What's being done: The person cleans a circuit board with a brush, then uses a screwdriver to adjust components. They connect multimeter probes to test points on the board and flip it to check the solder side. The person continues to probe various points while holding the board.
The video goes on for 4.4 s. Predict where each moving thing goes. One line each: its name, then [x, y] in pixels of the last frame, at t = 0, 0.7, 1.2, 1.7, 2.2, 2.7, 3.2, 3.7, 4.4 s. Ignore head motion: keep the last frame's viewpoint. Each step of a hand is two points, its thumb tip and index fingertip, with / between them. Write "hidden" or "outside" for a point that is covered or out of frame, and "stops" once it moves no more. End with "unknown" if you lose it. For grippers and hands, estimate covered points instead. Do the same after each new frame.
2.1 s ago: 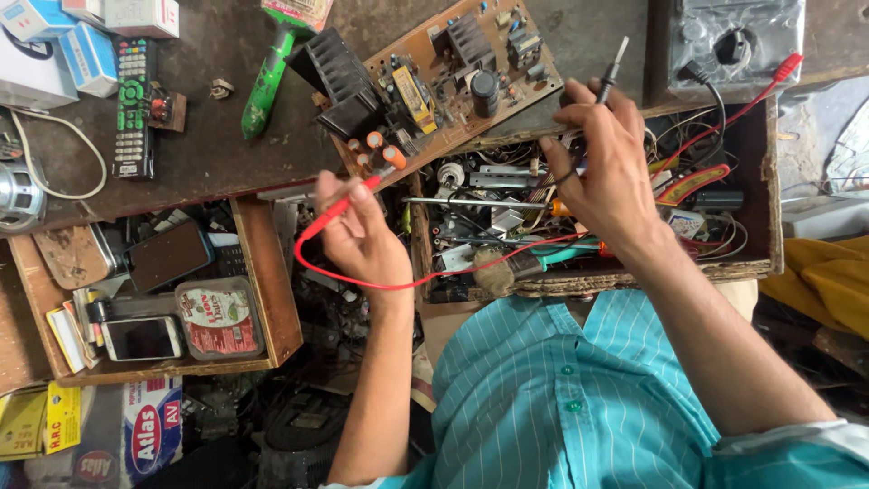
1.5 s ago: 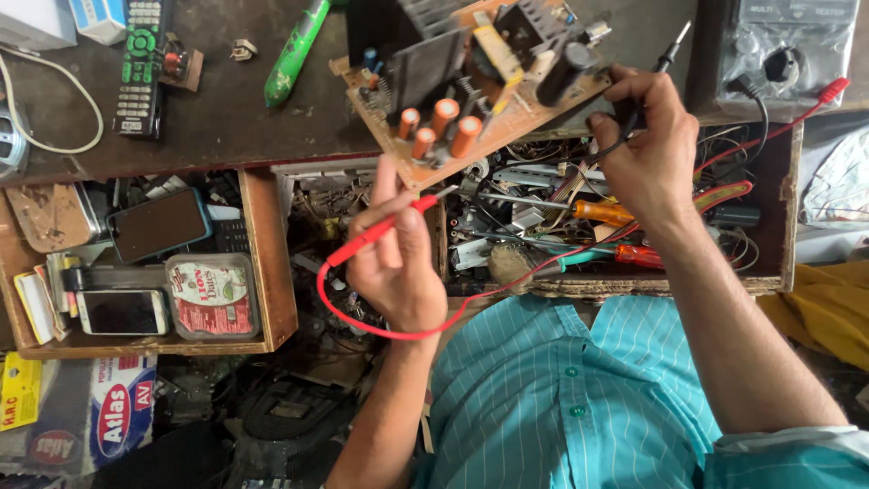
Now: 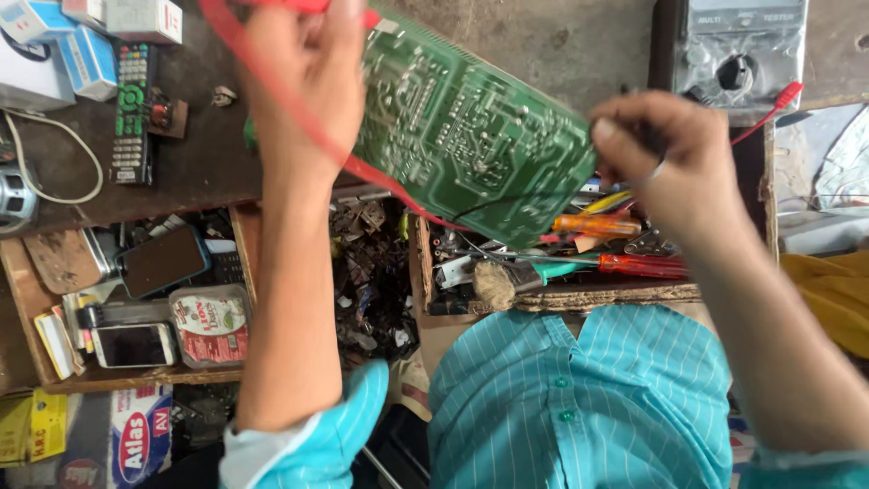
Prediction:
circuit board: [441, 129] [485, 98] [479, 90] [476, 79] [469, 84] stops
red multimeter probe: [319, 7] [408, 230] [449, 250] [503, 183] [495, 197] [500, 181] stops
black multimeter probe: [652, 139] [656, 184] outside [612, 161] [607, 165] [603, 167] [600, 166] [573, 180] [571, 180]
left hand: [345, 8]/[345, 24] [435, 210]/[426, 198] [471, 244]/[454, 221] [534, 176]/[520, 155] [525, 186]/[514, 166] [530, 170]/[515, 149] [526, 168]/[513, 149] [517, 174]/[505, 154] [520, 172]/[508, 153]
right hand: [595, 131]/[590, 121] [600, 197]/[616, 183] [839, 227]/[841, 183] [608, 162]/[612, 145] [604, 166]/[605, 151] [596, 168]/[601, 155] [588, 166]/[591, 153] [558, 185]/[562, 171] [554, 186]/[562, 172]

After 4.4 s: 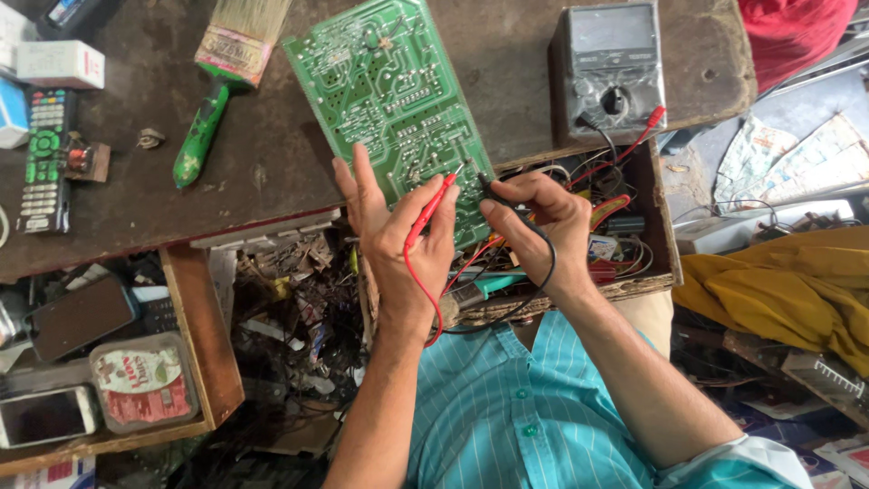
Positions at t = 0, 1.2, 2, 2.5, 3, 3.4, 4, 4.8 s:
red multimeter probe: [432, 208] [418, 145] [413, 145] [414, 147] [416, 146] [413, 146] [292, 193] [619, 230]
black multimeter probe: [502, 200] [509, 225] [506, 209] [512, 205] [513, 202] [513, 200] [649, 193] [654, 200]
left hand: [455, 195]/[441, 179] [468, 145]/[446, 151] [459, 146]/[440, 159] [460, 145]/[440, 157] [460, 145]/[441, 158] [459, 147]/[439, 158] [360, 168]/[354, 166] [477, 250]/[452, 220]
right hand: [488, 206]/[493, 193] [487, 216]/[498, 204] [487, 198]/[500, 197] [493, 194]/[507, 194] [497, 189]/[511, 190] [497, 189]/[511, 189] [624, 187]/[608, 168] [646, 228]/[634, 229]

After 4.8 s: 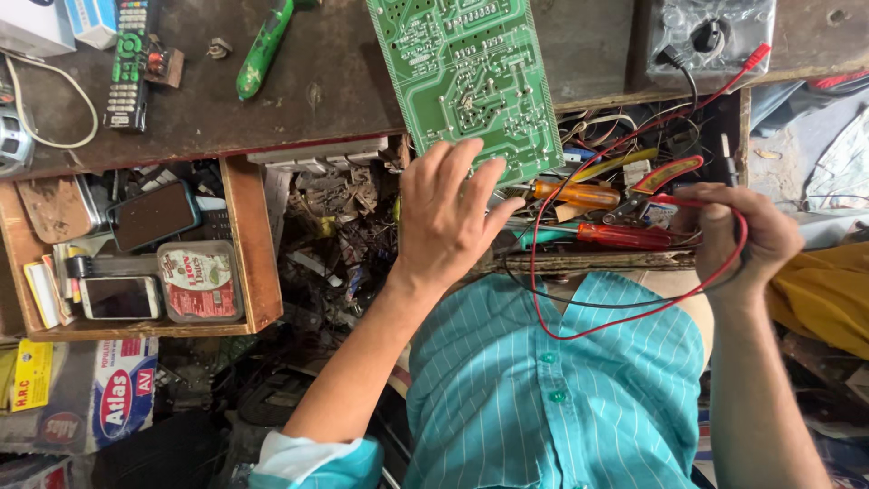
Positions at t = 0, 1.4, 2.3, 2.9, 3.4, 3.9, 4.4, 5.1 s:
circuit board: [462, 52] hidden hidden outside [471, 26] [470, 36] stops
red multimeter probe: [682, 202] [649, 202] [650, 203] [651, 206] [679, 210] [552, 237] [424, 155] [440, 156]
black multimeter probe: [730, 173] [688, 173] [686, 174] [693, 182] [732, 189] [591, 196] [582, 174] [570, 182]
right hand: [713, 202]/[699, 203] [672, 195]/[658, 200] [672, 198]/[660, 201] [675, 203]/[659, 203] [715, 212]/[704, 214] [562, 261]/[573, 213] [589, 174]/[578, 160] [550, 170]/[555, 162]

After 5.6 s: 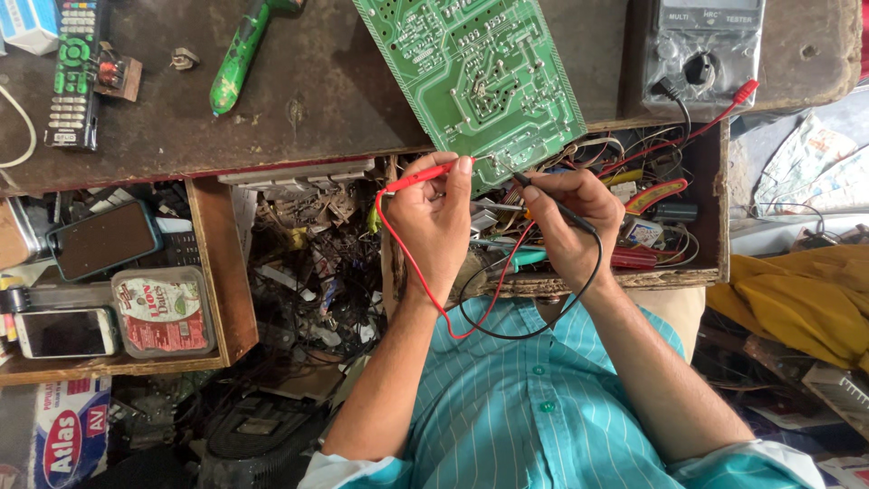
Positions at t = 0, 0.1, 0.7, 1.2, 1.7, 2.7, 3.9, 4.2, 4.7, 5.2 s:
red multimeter probe: [424, 175] [424, 173] [420, 170] [426, 182] [438, 180] [429, 177] [417, 123] [414, 121] [409, 120] [407, 119]
black multimeter probe: [553, 202] [552, 201] [532, 213] [573, 176] [555, 182] [536, 192] [532, 138] stops
left hand: [463, 161]/[459, 157] [463, 162]/[459, 156] [458, 161]/[454, 156] [462, 172]/[455, 161] [474, 173]/[465, 158] [467, 172]/[457, 158] [453, 110]/[438, 101] stops
right hand: [532, 190]/[536, 183] [532, 190]/[535, 183] [514, 204]/[518, 197] [555, 173]/[566, 162] [533, 181]/[539, 165] [514, 193]/[518, 172] [513, 132]/[521, 116] [513, 134]/[520, 116] stops

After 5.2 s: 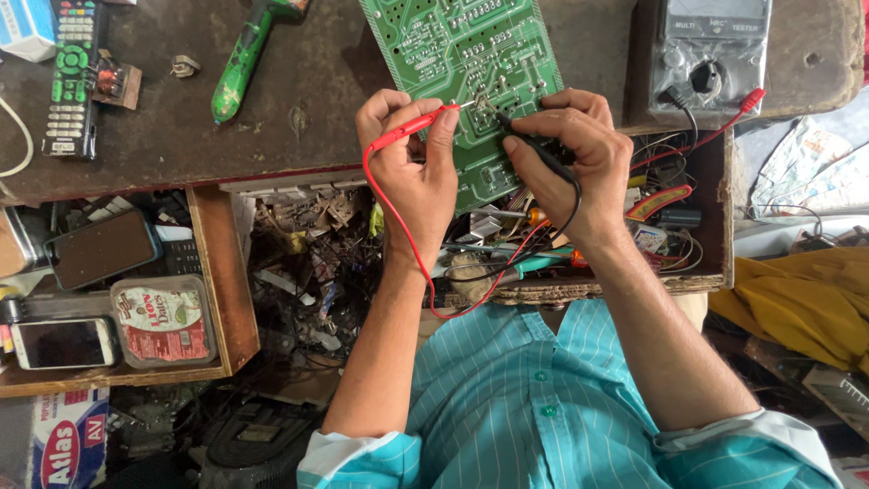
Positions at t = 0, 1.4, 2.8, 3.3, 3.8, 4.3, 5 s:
red multimeter probe: [410, 126] [418, 118] [640, 243] [837, 169] outside outside hidden
black multimeter probe: [535, 147] [541, 145] [696, 245] [845, 162] outside hidden hidden
left hand: [454, 111]/[438, 105] [458, 105]/[445, 99] [616, 259]/[636, 243] [645, 215]/[691, 231] [607, 220]/[591, 151] [424, 258]/[414, 230] [457, 146]/[438, 94]
right hand: [512, 143]/[519, 124] [519, 141]/[525, 124] [639, 236]/[637, 204] [767, 224]/[771, 179] [769, 45]/[764, 34] outside [628, 273]/[626, 259]

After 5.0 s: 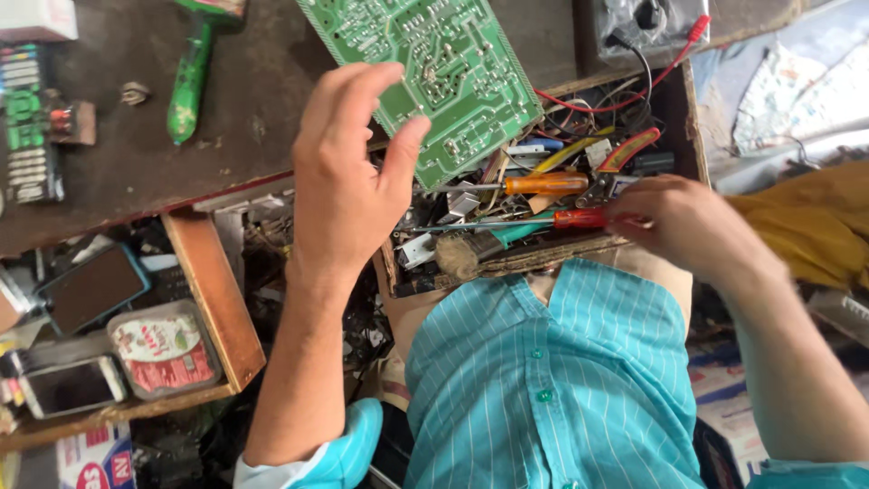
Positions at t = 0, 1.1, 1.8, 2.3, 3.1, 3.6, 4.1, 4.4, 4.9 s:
circuit board: [421, 61] outside [282, 167] [344, 114] [380, 39] [379, 33] [393, 37] [399, 40] [402, 41]
long red-handled screwdriver: [554, 220] [569, 215] [787, 136] outside [626, 196] [601, 195] [600, 187] [576, 208] [567, 189]
grey analog multimeter: [649, 16] [649, 16] [649, 16] outside outside stops
left hand: [421, 126]/[391, 76] outside [201, 248]/[204, 239] [338, 234]/[344, 229] [408, 150]/[408, 145] [396, 87]/[374, 62] [450, 119]/[371, 32] [447, 125]/[382, 31] [452, 129]/[387, 33]
right hand: [618, 227]/[614, 214] [548, 230]/[547, 205] [717, 201]/[725, 169] [604, 18]/outside [654, 241]/[660, 208] [630, 230]/[629, 209] [653, 227]/[650, 196] [629, 227]/[600, 231] [626, 242]/[612, 211]

